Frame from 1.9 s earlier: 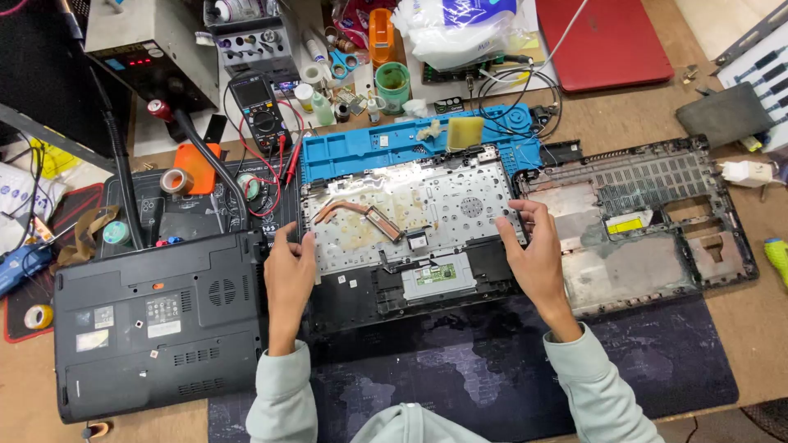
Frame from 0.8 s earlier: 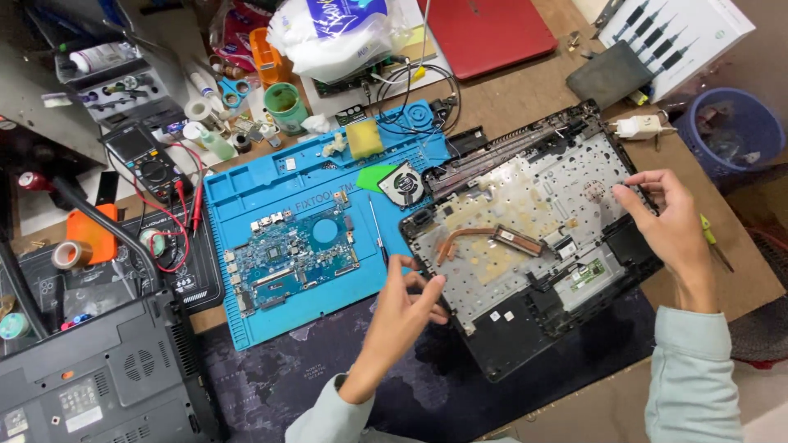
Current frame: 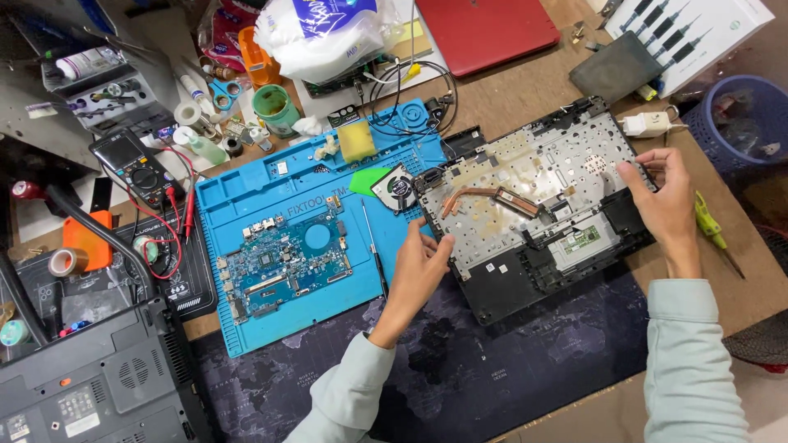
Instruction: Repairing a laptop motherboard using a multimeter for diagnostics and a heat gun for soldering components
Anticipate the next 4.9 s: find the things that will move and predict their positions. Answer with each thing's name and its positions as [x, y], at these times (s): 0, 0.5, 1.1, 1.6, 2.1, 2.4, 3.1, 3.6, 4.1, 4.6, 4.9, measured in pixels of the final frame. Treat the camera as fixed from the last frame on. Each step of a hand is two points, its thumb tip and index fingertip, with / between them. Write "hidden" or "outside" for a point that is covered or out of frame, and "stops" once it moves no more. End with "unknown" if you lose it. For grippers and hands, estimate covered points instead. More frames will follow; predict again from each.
laptop top case with metal plate and copper heat pipe: [542, 212] [546, 201] [556, 198] [573, 189] stops
left hand: [452, 235]/[427, 214] [448, 231]/[425, 208] [436, 240]/[420, 213] [331, 267]/[337, 244] [239, 278]/[249, 260] [207, 259]/[215, 243] [204, 234]/[215, 224] stops
right hand: [623, 165]/[640, 161] [612, 165]/[639, 154] [534, 162]/[546, 147] [361, 263]/[356, 255] [324, 283]/[319, 273] [293, 277]/[289, 266] [262, 228]/[265, 213] [282, 145]/[281, 129] [327, 220]/[344, 224] [214, 164]/[218, 159] [342, 238]/[363, 244]

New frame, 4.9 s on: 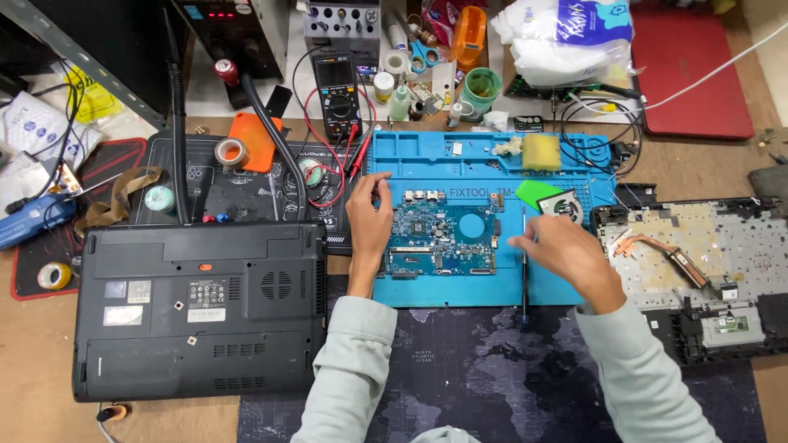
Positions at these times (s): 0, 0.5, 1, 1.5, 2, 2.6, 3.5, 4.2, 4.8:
thin screwdriver with dark handle: [524, 273] [532, 253] [553, 159] [340, 3] [311, 10] [304, 29] stops
metal tweezers: hidden hidden hidden hidden hidden hidden [389, 15] [511, 182] [535, 213]
left hand: [381, 182]/[393, 177] [391, 185]/[400, 180] [370, 165]/[381, 160] [358, 160]/[367, 156] [358, 160]/[367, 156] [356, 159]/[367, 156] [358, 161]/[368, 156] [357, 165]/[369, 160] [368, 167]/[379, 163]
right hand: [518, 240]/[532, 253] [531, 283]/[545, 288] [537, 165]/[544, 164] [329, 14]/outside [302, 19]/[305, 3] outside [370, 6]/[374, 7] [520, 192]/[517, 159] [531, 208]/[528, 193]

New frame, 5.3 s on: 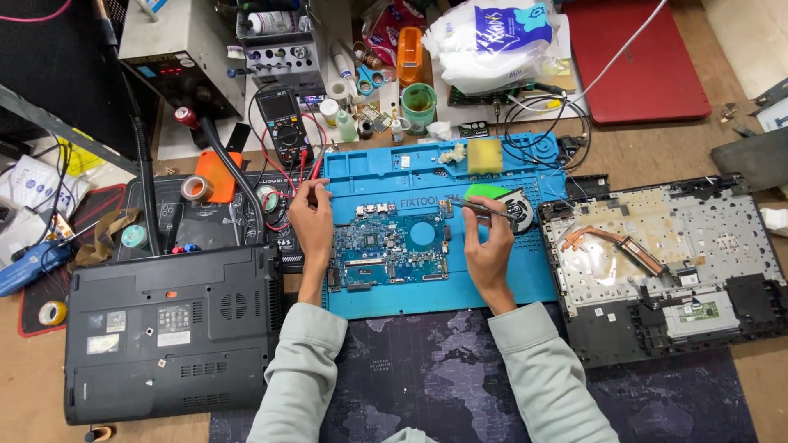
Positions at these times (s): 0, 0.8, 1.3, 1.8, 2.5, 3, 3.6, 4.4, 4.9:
metal tweezers: [483, 209] [477, 214] [478, 215] [480, 214] [463, 261] [448, 267] [445, 269] [429, 271] [434, 267]
green flux jar: [417, 107] [420, 107] [428, 94] [419, 156] [364, 236] [359, 246] stops
left hand: [320, 188]/[330, 184] [432, 125]/[398, 100] [433, 118]/[418, 81] [429, 177]/[409, 139] [381, 255]/[361, 225] [379, 263]/[359, 239] [378, 264]/[362, 242] [376, 265]/[359, 248] [374, 266]/[357, 247]
right hand: [470, 209]/[470, 197] [459, 207]/[467, 201] [459, 208]/[466, 202] [464, 208]/[470, 202] [445, 262]/[452, 256] [428, 268]/[435, 261] [425, 270]/[429, 262] [412, 276]/[415, 266] [418, 273]/[417, 266]

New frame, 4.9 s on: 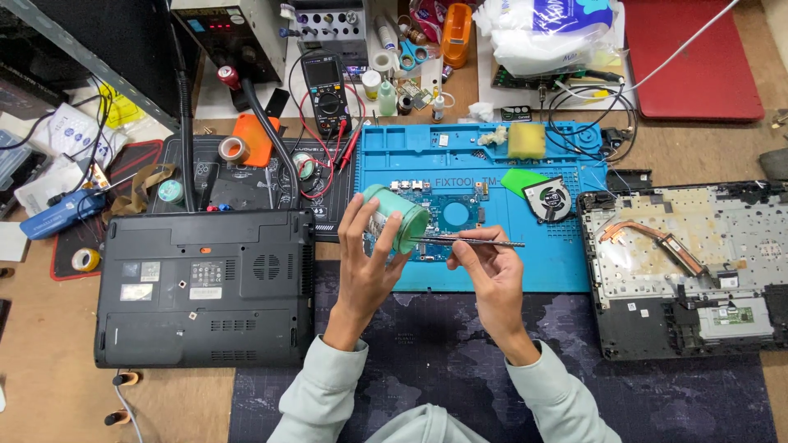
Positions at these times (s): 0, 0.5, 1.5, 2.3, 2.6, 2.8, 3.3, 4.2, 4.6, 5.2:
black upside-down laptop: [206, 289] [206, 289] [206, 289] [206, 289] [206, 289] [206, 289] [206, 289] [206, 289] [199, 293] [181, 293]
metal tweezers: [474, 241] [523, 211] [518, 207] [516, 206] [515, 206] [516, 208] [511, 204] [503, 212] stops
green flux jar: [396, 219] [408, 197] [464, 64] [460, 85] stops
small pale green squeeze bottle: [388, 100] [388, 100] [388, 100] [383, 95] [381, 94] [372, 100] stops
small glass bottle of amber liquid: [438, 108] [438, 108] hidden hidden hidden hidden [432, 89] [429, 101] stops
left hand: [410, 237]/[401, 214] [422, 212]/[396, 169] [477, 67]/[455, 43] [414, 111]/[420, 93] [405, 119]/[416, 103] [409, 121]/[424, 101] [433, 109]/[436, 75] [375, 183]/[378, 167] [328, 225]/[310, 199] [314, 239]/[309, 226]
right hand: [458, 246]/[456, 239] [513, 210]/[515, 208] [506, 207]/[507, 204] [503, 206]/[505, 204] [504, 207]/[507, 204] [503, 206]/[506, 203] [500, 205]/[502, 201] [490, 211]/[494, 207] [488, 213]/[494, 210] [481, 214]/[486, 211]

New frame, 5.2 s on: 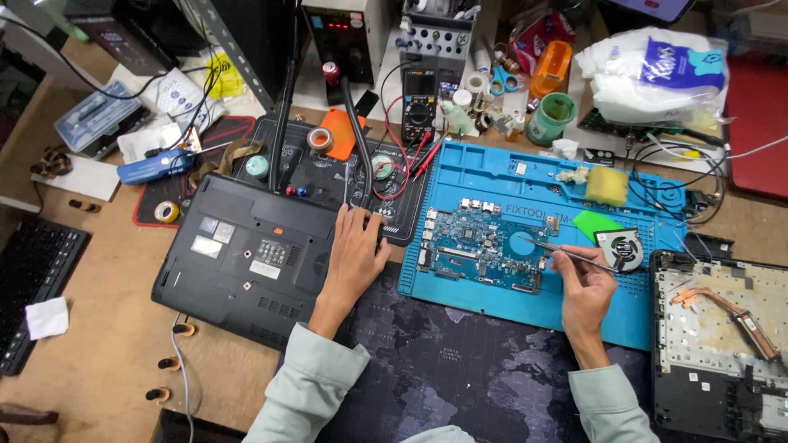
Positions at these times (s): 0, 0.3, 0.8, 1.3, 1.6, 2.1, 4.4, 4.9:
black upside-down laptop: [256, 265] [265, 270] [267, 268] [234, 281] [198, 307] [185, 309] [177, 298] [177, 298]
metal tweezers: [576, 256] [469, 262] [366, 287] [340, 298] [295, 318] [269, 317] [541, 268] [557, 261]
left hand: [382, 240]/[382, 227] [291, 216]/[279, 209] [204, 216]/[188, 202] [169, 223]/[152, 209] [121, 253]/[78, 285] [116, 253]/[71, 283] [646, 365]/[686, 352] [346, 58]/[359, 80]
right hand: [557, 251]/[562, 249] [460, 265]/[460, 260] [366, 291]/[366, 288] [341, 303]/[348, 298] [295, 321]/[298, 318] [270, 319]/[273, 316] [533, 268]/[536, 264] [546, 260]/[549, 255]

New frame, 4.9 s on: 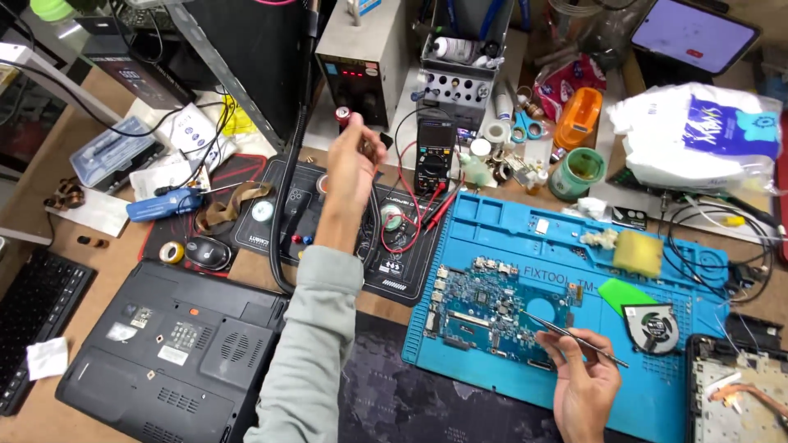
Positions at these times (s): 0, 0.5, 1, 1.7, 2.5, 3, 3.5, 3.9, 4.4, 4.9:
metal tweezers: [579, 341] [575, 333] [565, 328] [569, 324] [595, 337] [625, 365] [598, 336] [587, 328] [590, 324] [578, 326]
black heat gun with hose: [311, 31] [311, 31] [312, 35] [353, 43] [698, 317] [766, 367] outside [593, 387] [575, 316] [542, 292]
left hand: [357, 114]/[370, 137] [295, 102]/[317, 100] [288, 95]/[303, 88] [313, 89]/[330, 84] [414, 202]/[483, 153] [557, 216]/[527, 176] [492, 256]/[510, 226] [527, 268]/[506, 273] [554, 264]/[536, 290] [569, 275]/[540, 294]
right hand: [567, 338]/[570, 331] [557, 327]/[561, 321] [552, 324]/[553, 318] [552, 321]/[554, 314] [580, 333]/[584, 333] [610, 358]/[612, 356] [571, 328]/[577, 321] [559, 319]/[565, 315] [564, 317]/[570, 314] [554, 322]/[559, 316]

